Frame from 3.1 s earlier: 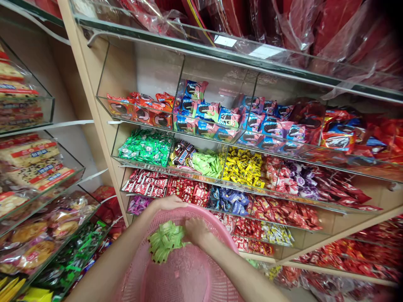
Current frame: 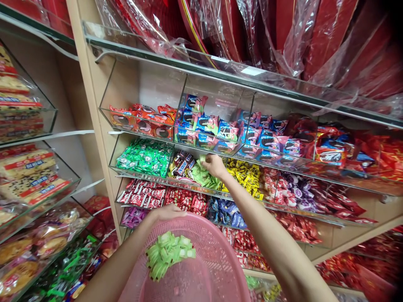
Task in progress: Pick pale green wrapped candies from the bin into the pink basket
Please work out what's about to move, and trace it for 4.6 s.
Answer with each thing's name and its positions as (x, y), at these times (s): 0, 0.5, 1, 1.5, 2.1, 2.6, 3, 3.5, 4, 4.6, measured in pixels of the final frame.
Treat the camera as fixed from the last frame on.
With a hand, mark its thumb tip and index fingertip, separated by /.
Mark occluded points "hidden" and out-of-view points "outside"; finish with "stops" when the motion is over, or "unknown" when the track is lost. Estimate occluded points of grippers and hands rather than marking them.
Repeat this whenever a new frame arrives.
pink plastic basket: (184, 267) (185, 267) (185, 266) (186, 266) (186, 265) (187, 265) (186, 264) (186, 265) (184, 271) (186, 275)
handful of pale green wrapped candies: hidden hidden hidden hidden hidden hidden hidden (206, 174) (199, 192) (181, 234)
right hand: (202, 162)/(205, 165) (205, 173)/(201, 166) (206, 176)/(199, 166) (207, 176)/(203, 170) (201, 177)/(199, 174) (206, 179)/(206, 178) (206, 178)/(203, 171) (205, 177)/(203, 174) (200, 197)/(197, 194) (183, 232)/(180, 232)

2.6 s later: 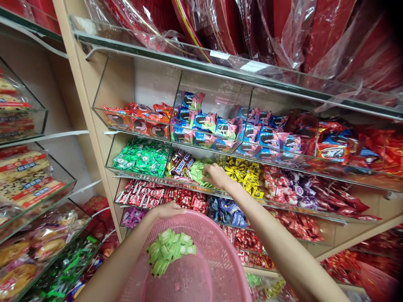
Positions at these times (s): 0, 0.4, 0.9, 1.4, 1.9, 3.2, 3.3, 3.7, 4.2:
pink plastic basket: (186, 265) (186, 265) (185, 266) (183, 271) (185, 275) (185, 269) (185, 269) (183, 266) (182, 266)
handful of pale green wrapped candies: hidden hidden (205, 173) (197, 192) (180, 234) hidden hidden hidden hidden
right hand: (204, 178)/(204, 177) (205, 177)/(202, 170) (204, 176)/(202, 173) (198, 197)/(195, 194) (182, 232)/(179, 232) (184, 216)/(186, 215) (195, 193)/(196, 194) (210, 185)/(204, 180) (207, 180)/(208, 183)

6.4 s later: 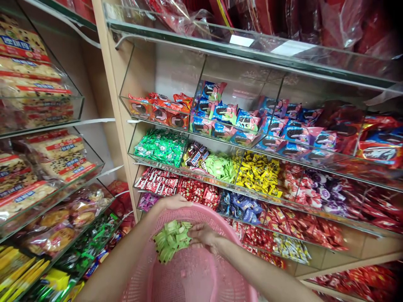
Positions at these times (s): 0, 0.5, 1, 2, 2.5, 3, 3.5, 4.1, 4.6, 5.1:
pink plastic basket: (190, 258) (189, 258) (188, 258) (189, 255) (189, 251) (189, 242) stops
right hand: (186, 233)/(190, 234) (188, 222)/(191, 223) (183, 218)/(187, 223) (192, 217)/(190, 211) (192, 215)/(186, 216) (214, 171)/(212, 172) (218, 174)/(213, 166) (218, 170)/(216, 169) (217, 170)/(216, 168) (216, 169)/(211, 159)

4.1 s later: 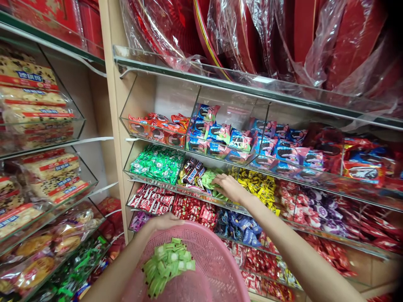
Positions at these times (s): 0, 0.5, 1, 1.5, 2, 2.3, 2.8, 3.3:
pink plastic basket: (184, 272) (184, 271) (183, 270) (182, 272) (185, 277) (185, 276) (185, 277) (188, 286)
handful of pale green wrapped candies: hidden hidden hidden hidden hidden (210, 175) (210, 174) (187, 219)
right hand: (215, 188)/(213, 187) (214, 187)/(213, 186) (213, 186)/(208, 177) (216, 181)/(214, 179) (218, 180)/(216, 178) (211, 179)/(210, 176) (213, 175)/(212, 173) (190, 220)/(187, 217)

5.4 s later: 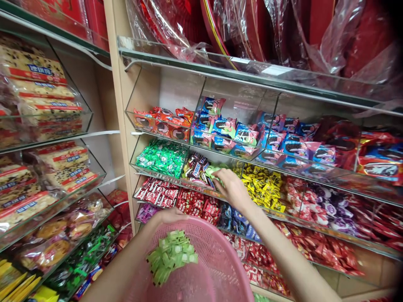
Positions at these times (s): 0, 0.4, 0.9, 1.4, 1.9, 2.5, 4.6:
pink plastic basket: hidden (185, 264) (185, 264) (184, 264) (185, 264) (186, 264) (187, 277)
handful of pale green wrapped candies: hidden hidden hidden hidden hidden (214, 172) (185, 230)
right hand: (214, 182)/(210, 179) (217, 179)/(207, 171) (215, 173)/(210, 167) (216, 169)/(213, 168) (219, 174)/(215, 172) (221, 177)/(214, 174) (187, 234)/(188, 232)

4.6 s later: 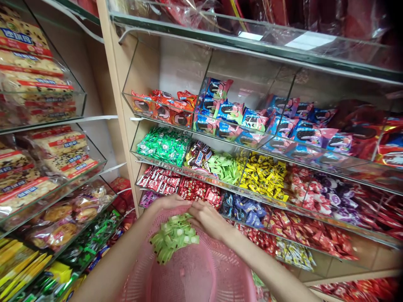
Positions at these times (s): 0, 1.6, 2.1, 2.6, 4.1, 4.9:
pink plastic basket: (188, 258) hidden (190, 252) hidden (190, 249) (191, 250)
right hand: (189, 220)/(189, 219) (198, 220)/(195, 217) (230, 167)/(234, 166) (229, 166)/(226, 165) (224, 155)/(222, 158) (226, 158)/(222, 159)

